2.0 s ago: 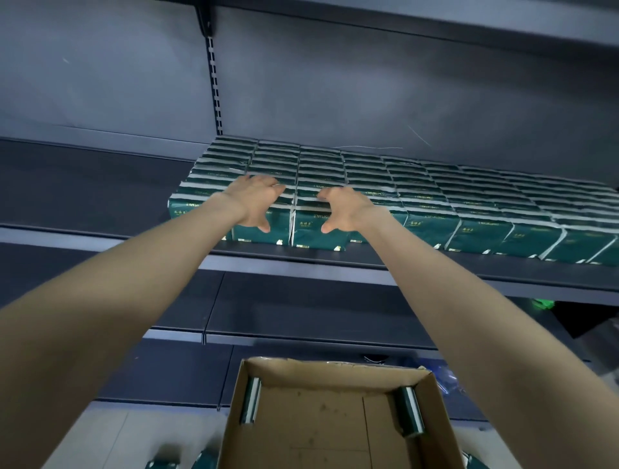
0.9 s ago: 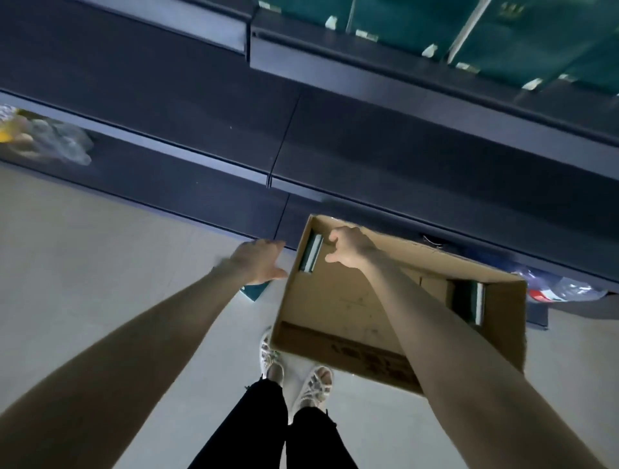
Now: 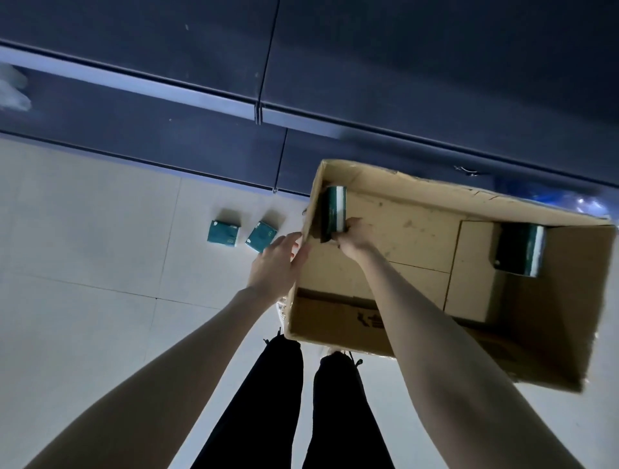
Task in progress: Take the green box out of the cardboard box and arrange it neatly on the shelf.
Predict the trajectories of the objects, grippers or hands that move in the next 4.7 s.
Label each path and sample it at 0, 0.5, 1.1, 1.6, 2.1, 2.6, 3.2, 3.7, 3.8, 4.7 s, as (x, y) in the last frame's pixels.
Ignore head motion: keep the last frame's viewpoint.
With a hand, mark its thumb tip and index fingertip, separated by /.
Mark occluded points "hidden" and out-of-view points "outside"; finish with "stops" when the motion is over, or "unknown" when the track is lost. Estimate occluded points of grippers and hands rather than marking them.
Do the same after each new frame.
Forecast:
green tissue pack: (333, 212) (488, 225) hidden hidden outside hidden hidden hidden hidden hidden
left hand: (308, 240)/(302, 230) (449, 252)/(480, 144) unknown
right hand: (330, 234)/(332, 233) (563, 245)/(534, 221) unknown

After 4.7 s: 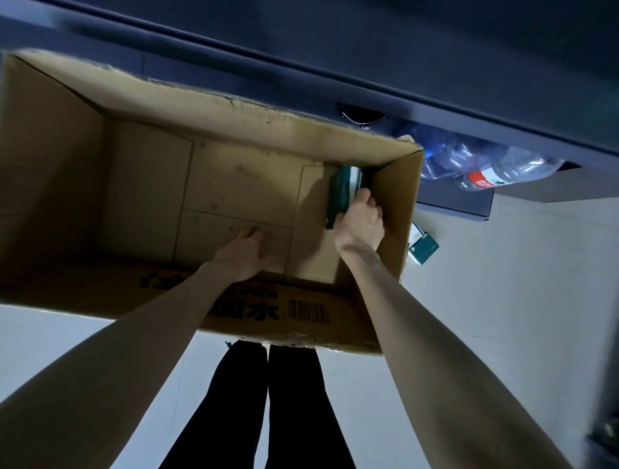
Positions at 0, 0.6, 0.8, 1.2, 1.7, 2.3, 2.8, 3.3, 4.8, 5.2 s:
green tissue pack: (343, 195) (373, 1) hidden hidden hidden hidden hidden hidden hidden hidden
green tissue pack: (424, 249) (424, 249) (424, 249) (424, 249) (424, 249) (424, 249) (424, 249) (424, 249) (474, 273) outside
left hand: (274, 253)/(261, 229) (308, 18)/outside unknown
right hand: (347, 211)/(359, 192) outside unknown

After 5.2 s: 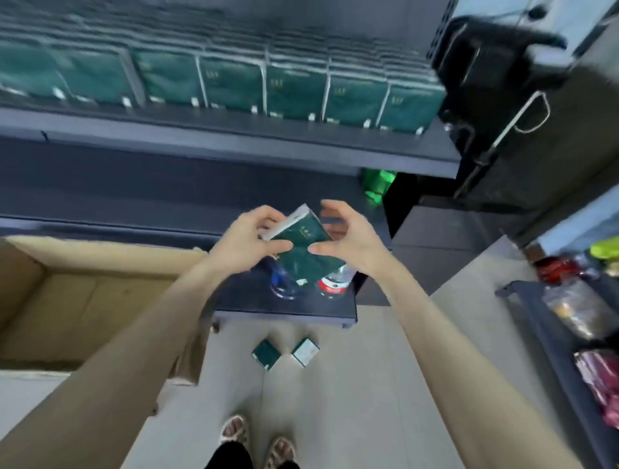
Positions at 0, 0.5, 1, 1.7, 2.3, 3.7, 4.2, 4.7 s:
green tissue pack: (305, 246) (185, 114) (156, 77) (159, 77) (166, 83) stops
green tissue pack with white back: (306, 352) (306, 352) (306, 352) (306, 352) (306, 352) (306, 352) (301, 346) (297, 331)
left hand: (286, 248)/(285, 228) (167, 124)/(148, 98) (103, 81)/(83, 4) (115, 78)/(110, 18) (135, 51)/outside (281, 351)/(276, 342) (278, 356)/(270, 346) (285, 353)/(283, 324)
right hand: (308, 254)/(317, 207) (189, 120)/(189, 83) (155, 74)/(163, 48) (163, 84)/(160, 26) (190, 57)/(198, 16) (303, 348)/(308, 334) (299, 350)/(311, 335) (299, 324)/(310, 325)

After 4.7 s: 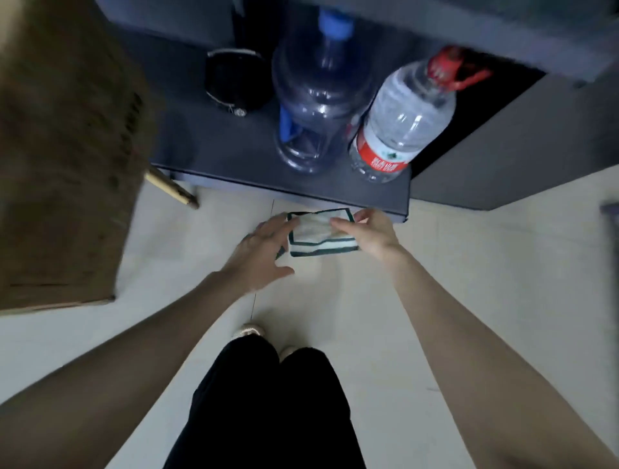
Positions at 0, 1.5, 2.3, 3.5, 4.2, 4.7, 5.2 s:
green tissue pack: (280, 251) (280, 251) (280, 251) (280, 251) (264, 242) (270, 236) hidden

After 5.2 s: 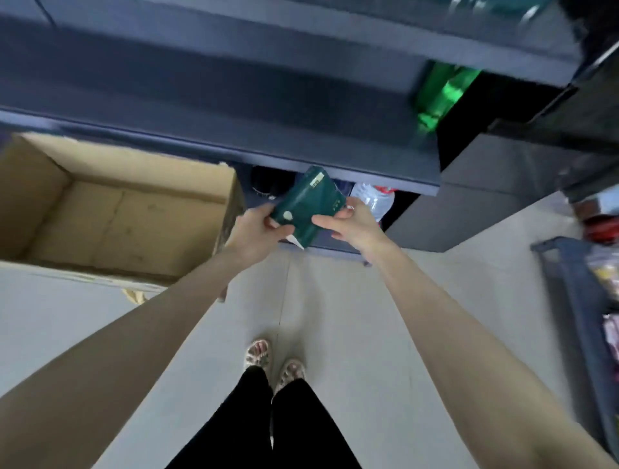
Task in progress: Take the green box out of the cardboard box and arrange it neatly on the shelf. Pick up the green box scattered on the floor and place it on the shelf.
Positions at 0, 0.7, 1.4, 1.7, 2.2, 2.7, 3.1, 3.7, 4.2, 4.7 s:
green tissue pack: (309, 207) outside outside outside outside stops
left hand: (291, 225)/(285, 220) outside outside outside outside unknown
right hand: (312, 219)/(327, 208) outside outside outside outside unknown

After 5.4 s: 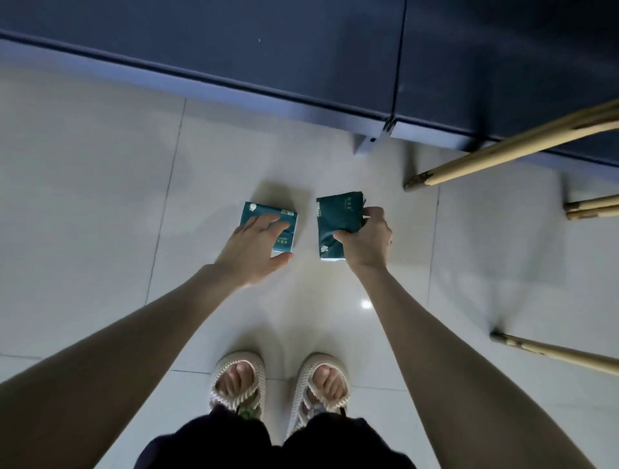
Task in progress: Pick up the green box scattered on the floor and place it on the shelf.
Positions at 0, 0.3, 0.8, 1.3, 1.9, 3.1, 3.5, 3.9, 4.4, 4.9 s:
green tissue pack: (339, 224) (559, 161) hidden hidden hidden hidden hidden hidden hidden hidden
right hand: (337, 233)/(362, 212) outside unknown

